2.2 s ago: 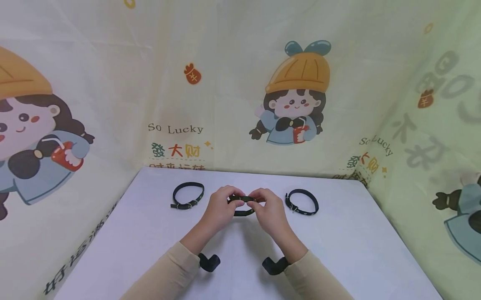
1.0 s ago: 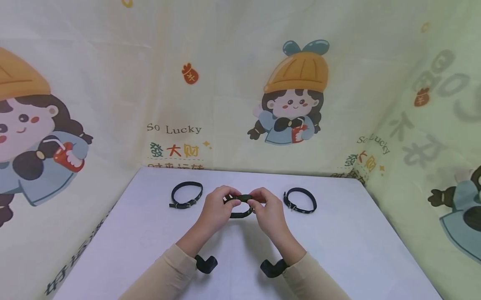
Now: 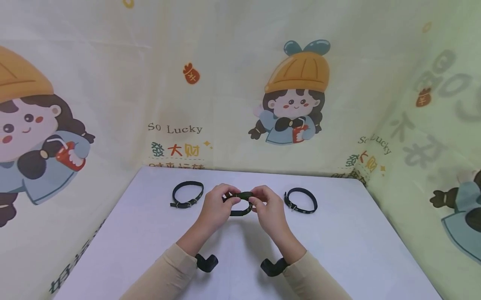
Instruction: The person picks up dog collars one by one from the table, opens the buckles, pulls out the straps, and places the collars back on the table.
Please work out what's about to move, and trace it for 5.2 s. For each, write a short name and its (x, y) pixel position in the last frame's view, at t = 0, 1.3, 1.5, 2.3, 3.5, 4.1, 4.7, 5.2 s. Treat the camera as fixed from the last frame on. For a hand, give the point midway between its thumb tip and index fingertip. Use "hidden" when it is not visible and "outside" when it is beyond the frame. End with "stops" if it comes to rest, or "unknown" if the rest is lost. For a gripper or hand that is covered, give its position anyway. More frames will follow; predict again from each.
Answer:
left hand: (240, 197) (240, 195) (241, 195) (246, 201) (245, 203) (244, 207) stops

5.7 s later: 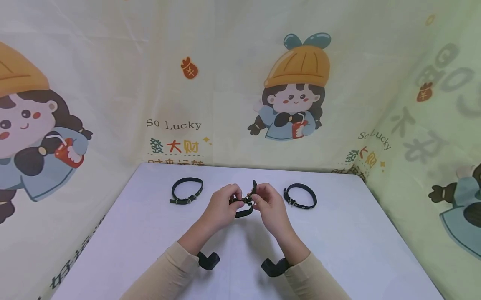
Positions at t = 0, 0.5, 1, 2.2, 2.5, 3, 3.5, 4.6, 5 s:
left hand: (242, 204) (242, 196) (240, 194) (234, 190) (237, 192) (242, 195) (244, 201) (243, 203) (241, 204)

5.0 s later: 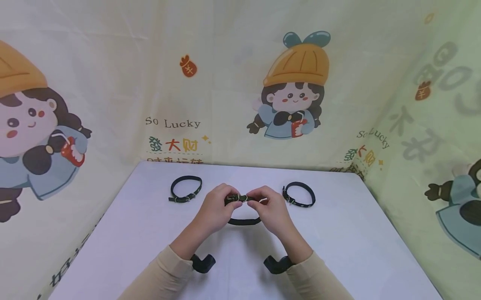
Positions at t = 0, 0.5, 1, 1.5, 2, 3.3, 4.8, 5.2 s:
black dog collar: (243, 210) (244, 209) (244, 212) (243, 219) (241, 222) (239, 223) (237, 213) (238, 214)
left hand: (240, 203) (237, 201) (235, 199) (230, 196) (221, 193) (205, 188) (184, 195) (183, 198)
right hand: (247, 201) (249, 201) (251, 201) (255, 200) (262, 198) (281, 196) (294, 201) (295, 201)

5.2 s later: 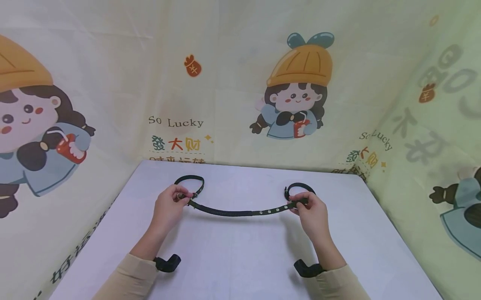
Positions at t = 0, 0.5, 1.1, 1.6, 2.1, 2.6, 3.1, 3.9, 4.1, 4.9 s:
left hand: (186, 197) (183, 198) (184, 203) (183, 205) (183, 209) (184, 210) (183, 209) (180, 209) (178, 208) (170, 201)
right hand: (297, 201) (296, 202) (295, 206) (293, 211) (295, 213) (298, 216) (299, 216) (306, 216) (308, 215) (313, 207)

